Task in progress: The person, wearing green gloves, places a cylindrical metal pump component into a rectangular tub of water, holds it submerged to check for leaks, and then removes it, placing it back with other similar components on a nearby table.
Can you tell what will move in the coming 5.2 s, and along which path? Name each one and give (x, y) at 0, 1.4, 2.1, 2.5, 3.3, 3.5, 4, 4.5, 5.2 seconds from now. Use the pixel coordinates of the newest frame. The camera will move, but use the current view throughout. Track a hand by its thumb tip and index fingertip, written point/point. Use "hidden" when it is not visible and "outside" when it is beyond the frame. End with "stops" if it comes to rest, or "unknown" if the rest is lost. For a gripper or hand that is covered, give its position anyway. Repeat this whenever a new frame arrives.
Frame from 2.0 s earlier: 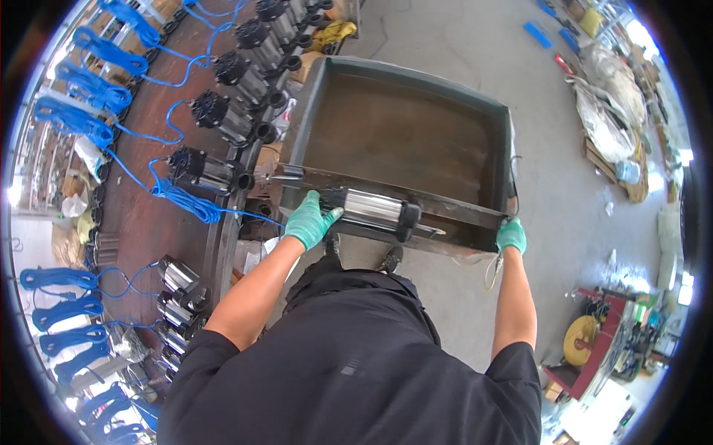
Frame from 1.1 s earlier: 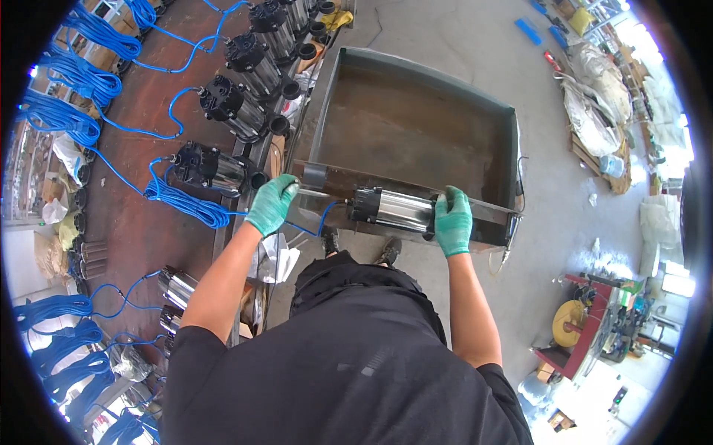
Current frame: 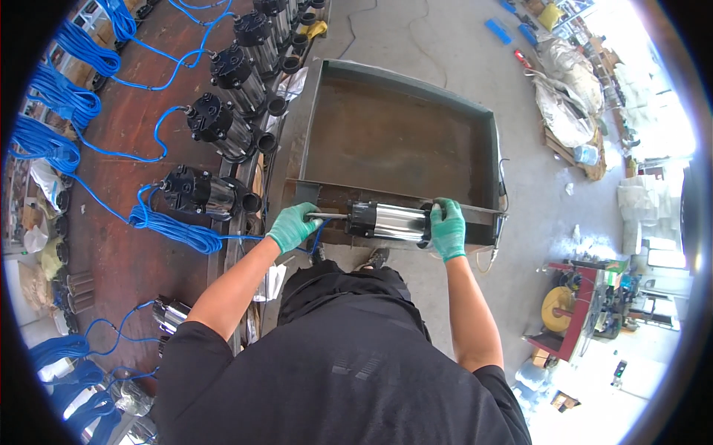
cylindrical steel pump with black ends and blue cable: (398, 222) (386, 223) (381, 219) (381, 219) (380, 216) (378, 215) (375, 213) (371, 213) (357, 217)
left hand: (320, 223)/(319, 209) (312, 220)/(311, 207) (313, 210)/(302, 208) (306, 218)/(306, 205) (303, 217)/(304, 215) (307, 209)/(306, 201) (303, 210)/(295, 204) (300, 213)/(298, 202) (275, 222)/(265, 209)

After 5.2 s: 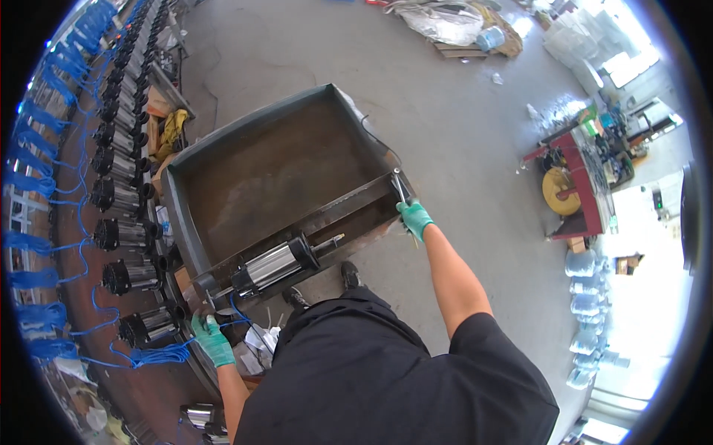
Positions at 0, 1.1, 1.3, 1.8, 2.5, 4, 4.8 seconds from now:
cylindrical steel pump with black ends and blue cable: (272, 266) (297, 259) (303, 260) (307, 260) (303, 261) (285, 264) (298, 200)
metal T-handle rod fitting: (219, 295) (219, 295) (219, 295) (219, 295) (219, 295) (219, 295) (224, 229)
thin translucent air hose: hidden (298, 327) (299, 327) (295, 332) (292, 321) hidden (422, 229)
left hand: (208, 313)/(199, 307) (194, 292)/(206, 300) (200, 289)/(210, 300) (208, 285)/(216, 295) (199, 289)/(208, 296) (257, 318)/(251, 318) (203, 306)/(202, 317)
right hand: (401, 202)/(405, 203) (290, 241)/(289, 234) (291, 241)/(290, 235) (293, 239)/(291, 235) (291, 244)/(288, 236) (389, 201)/(393, 190) (321, 176)/(318, 176)

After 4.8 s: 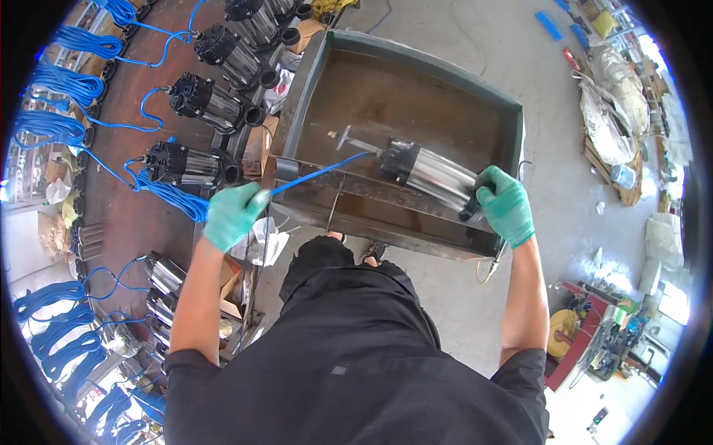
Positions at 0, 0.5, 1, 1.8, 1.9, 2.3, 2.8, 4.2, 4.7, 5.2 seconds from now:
cylindrical steel pump with black ends and blue cable: (437, 178) (413, 155) (397, 144) stops
metal T-handle rod fitting: (360, 145) (354, 137) (347, 134) (342, 131) stops
left hand: (271, 194)/(256, 201) (333, 141)/(321, 145) (329, 142)/(318, 149) (320, 140)/(307, 149) stops
right hand: (484, 189)/(480, 185) (438, 157)/(441, 150) (425, 147)/(431, 132) (492, 190)/(491, 190) stops

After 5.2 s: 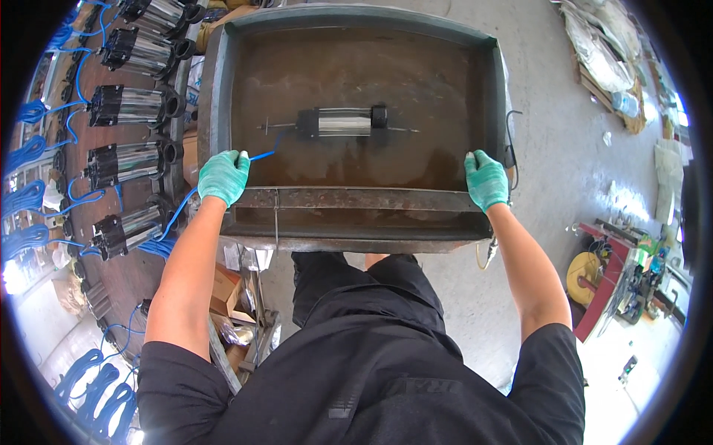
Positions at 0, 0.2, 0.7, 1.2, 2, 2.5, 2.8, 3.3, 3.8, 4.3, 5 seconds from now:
cylindrical steel pump with black ends and blue cable: (343, 122) (343, 122) (343, 122) (364, 124) (356, 130) (347, 137) (346, 137) (349, 139) (347, 137) (327, 138) (307, 226)
metal T-handle rod fitting: (280, 126) (280, 126) (280, 126) hidden hidden (273, 124) hidden hidden hidden hidden (235, 247)
left hand: (245, 151)/(238, 163) (244, 150)/(238, 162) (249, 150)/(246, 140) (373, 105)/(366, 112) (354, 123)/(346, 120) (341, 135)/(330, 134) (343, 138)/(332, 138) (346, 140)/(335, 141) (342, 135)/(330, 137) (319, 143)/(289, 159) (381, 235)/(359, 235)

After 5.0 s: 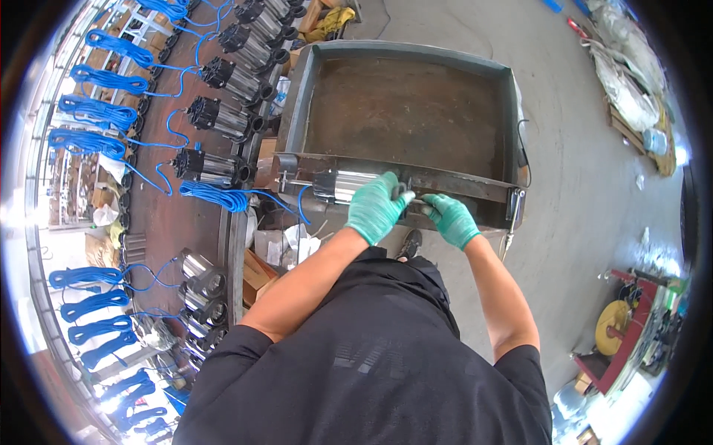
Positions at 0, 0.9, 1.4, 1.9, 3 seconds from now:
cylindrical steel pump with black ends and blue cable: (354, 188) (364, 191) (372, 188) stops
metal T-handle rod fitting: (296, 181) (305, 185) (312, 182) stops
left hand: (411, 195)/(394, 193) (298, 192)/(302, 180) (313, 178)/(312, 170) (318, 171)/(321, 183) (310, 166)/(317, 178)
right hand: (425, 207)/(425, 196) (388, 178)/(395, 178) (395, 172)/(402, 171) stops

